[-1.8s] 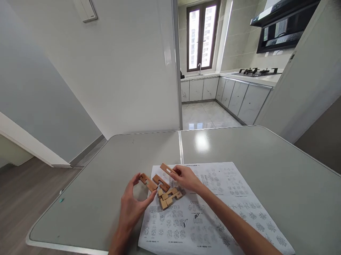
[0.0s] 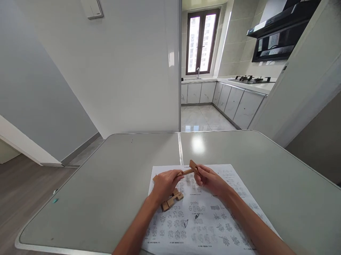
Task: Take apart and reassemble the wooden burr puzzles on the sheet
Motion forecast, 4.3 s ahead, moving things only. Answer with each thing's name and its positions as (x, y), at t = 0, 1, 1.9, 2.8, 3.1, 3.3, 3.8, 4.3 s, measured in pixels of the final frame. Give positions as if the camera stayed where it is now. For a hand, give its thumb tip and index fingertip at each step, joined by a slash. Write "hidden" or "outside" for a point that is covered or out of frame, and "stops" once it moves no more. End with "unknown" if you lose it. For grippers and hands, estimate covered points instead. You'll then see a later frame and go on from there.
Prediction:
left hand: (182, 175)/(183, 176) (183, 175)/(185, 169) (184, 176)/(189, 174) stops
right hand: (198, 168)/(191, 169) (200, 165)/(201, 172) (200, 166)/(199, 171) (199, 166)/(194, 166) (199, 167)/(193, 164) (198, 167)/(193, 164) (199, 166)/(195, 168) (199, 166)/(196, 170)

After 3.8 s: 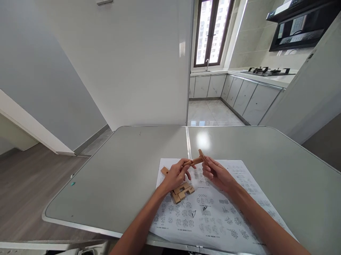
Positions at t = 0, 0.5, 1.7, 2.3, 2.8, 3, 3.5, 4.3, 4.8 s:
dark wooden piece with slot: (203, 157) (203, 157) (198, 166) (199, 164) (199, 165) (198, 164) (197, 166) (193, 167) (193, 164)
dark notched wooden piece: (196, 161) (196, 162) (191, 169) (192, 168) (192, 168) (191, 167) (190, 168) (197, 165) (196, 161)
left hand: (190, 165)/(195, 164) (191, 166)/(195, 164) (192, 170)/(195, 174) (193, 170)/(196, 174) (193, 170)/(198, 172) (193, 169)/(197, 173) (191, 170)/(196, 173) (194, 169)/(198, 174) (193, 167)/(194, 170)
right hand: (207, 159)/(203, 161) (207, 159)/(204, 162) (203, 163)/(197, 163) (204, 162)/(199, 163) (203, 163)/(198, 164) (203, 162)/(197, 164) (202, 163)/(198, 165) (199, 165)/(194, 167) (201, 163)/(194, 165)

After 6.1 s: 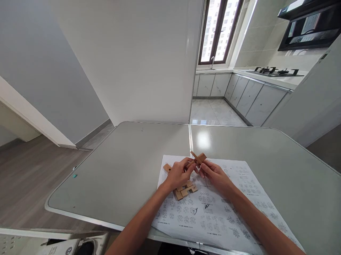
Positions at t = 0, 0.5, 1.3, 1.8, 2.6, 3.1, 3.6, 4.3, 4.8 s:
dark wooden piece with slot: (198, 159) (201, 156) (201, 155) (194, 160) (193, 164) (192, 165) (194, 164) (197, 165) (198, 161)
dark notched wooden piece: (200, 159) (199, 159) (198, 159) (192, 159) (192, 163) (191, 164) (192, 163) (193, 165) (198, 161)
dark notched wooden piece: (168, 169) (176, 175) (173, 160) (181, 154) (187, 157) (188, 157) (190, 158) (193, 158) (196, 158)
left hand: (196, 165)/(198, 166) (183, 155)/(186, 156) (168, 152)/(166, 162) (180, 155)/(184, 160) (185, 160)/(190, 152) (185, 159)/(188, 151) (185, 158)/(191, 153) (189, 163)/(191, 154) (191, 165)/(194, 168)
right hand: (202, 164)/(194, 162) (206, 160)/(198, 159) (205, 159)/(197, 159) (200, 164)/(194, 159) (197, 167)/(191, 161) (197, 168)/(190, 162) (198, 167)/(192, 162) (200, 169)/(193, 164) (202, 164)/(196, 162)

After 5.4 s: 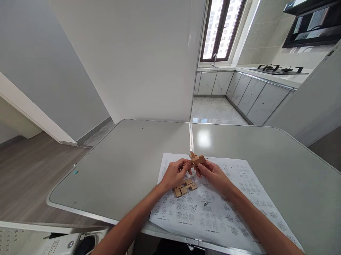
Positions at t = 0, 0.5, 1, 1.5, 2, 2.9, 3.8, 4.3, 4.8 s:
dark wooden piece with slot: (196, 160) (196, 160) (196, 160) (197, 161) (199, 162) (216, 152) (234, 156) stops
dark notched wooden piece: (198, 161) (197, 161) (197, 161) (198, 163) (198, 163) (217, 153) (234, 156) stops
dark notched wooden piece: (194, 158) (194, 158) (194, 158) (196, 160) (197, 162) (217, 153) (234, 156) stops
light notched wooden block: (185, 183) (185, 183) (185, 183) (185, 183) (185, 183) hidden (183, 179) (181, 177) (179, 173)
left hand: (192, 163)/(194, 167) (192, 163)/(194, 166) (191, 163)/(194, 167) (192, 165)/(195, 167) (193, 165)/(194, 164) (200, 190)/(198, 167) (192, 187)/(193, 169) (188, 171)/(186, 168) (181, 161)/(182, 166)
right hand: (199, 164)/(193, 166) (200, 164)/(193, 166) (199, 164)/(193, 166) (200, 166)/(196, 154) (202, 165)/(197, 154) (215, 153)/(217, 148) (224, 155)/(239, 153) (226, 154)/(241, 152) unknown

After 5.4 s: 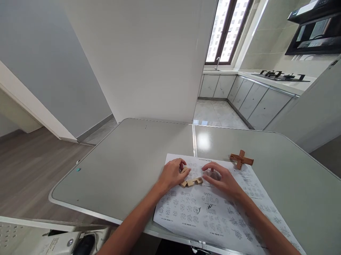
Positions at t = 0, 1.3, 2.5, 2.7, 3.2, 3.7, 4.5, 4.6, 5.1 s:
light notched wooden block: (194, 182) (203, 166) (204, 169) (204, 170) (203, 174) (203, 172) (181, 158) (181, 159) (184, 161)
light notched wooden block: (184, 169) (187, 165) (195, 168) (194, 170) (196, 176) (196, 170) (179, 154) (179, 154) (183, 156)
light notched wooden block: (183, 183) (183, 183) (183, 183) (183, 183) (183, 183) (183, 183) (183, 183) (178, 189) (194, 165)
left hand: (189, 169)/(186, 167) (188, 159)/(188, 156) (201, 182)/(198, 161) (202, 184)/(200, 163) (203, 186)/(205, 170) (200, 173)/(200, 166) (180, 153)/(181, 155) (180, 154)/(180, 155) (182, 155)/(181, 155)
right hand: (204, 175)/(203, 172) (209, 166)/(205, 168) (205, 170)/(201, 170) (203, 173)/(200, 171) (203, 172)/(206, 177) (205, 169)/(208, 177) (182, 201)/(180, 177) (175, 207)/(174, 181) (198, 168)/(194, 159)

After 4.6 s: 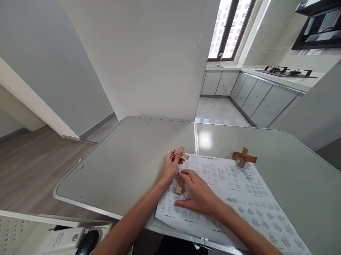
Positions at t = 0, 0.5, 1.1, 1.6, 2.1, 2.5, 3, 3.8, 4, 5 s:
light notched wooden block: (183, 156) (186, 158) (195, 166) (194, 167) (196, 164) (200, 168) (197, 164) (222, 150) (229, 151) (235, 151)
light notched wooden block: (181, 152) (184, 154) (192, 160) (192, 162) (194, 161) (197, 165) (194, 163) (221, 147) (229, 149) (233, 150)
light notched wooden block: (180, 186) (197, 162) (199, 162) (200, 163) (201, 162) (203, 166) (199, 163) (223, 147) (231, 150) (236, 151)
left hand: (181, 151)/(181, 152) (184, 152)/(182, 152) (195, 161)/(193, 156) (196, 163)/(194, 157) (199, 167)/(197, 155) (205, 181)/(202, 159) (204, 175)/(197, 156) (195, 162)/(191, 152) (195, 162)/(193, 156) (195, 165)/(196, 164)
right hand: (177, 204)/(175, 178) (200, 166)/(196, 156) (199, 166)/(195, 159) (197, 169)/(196, 161) (201, 163)/(197, 159) (202, 165)/(196, 161) (203, 161)/(198, 164) (221, 150)/(220, 152) (225, 149)/(227, 151) (216, 151)/(217, 153)

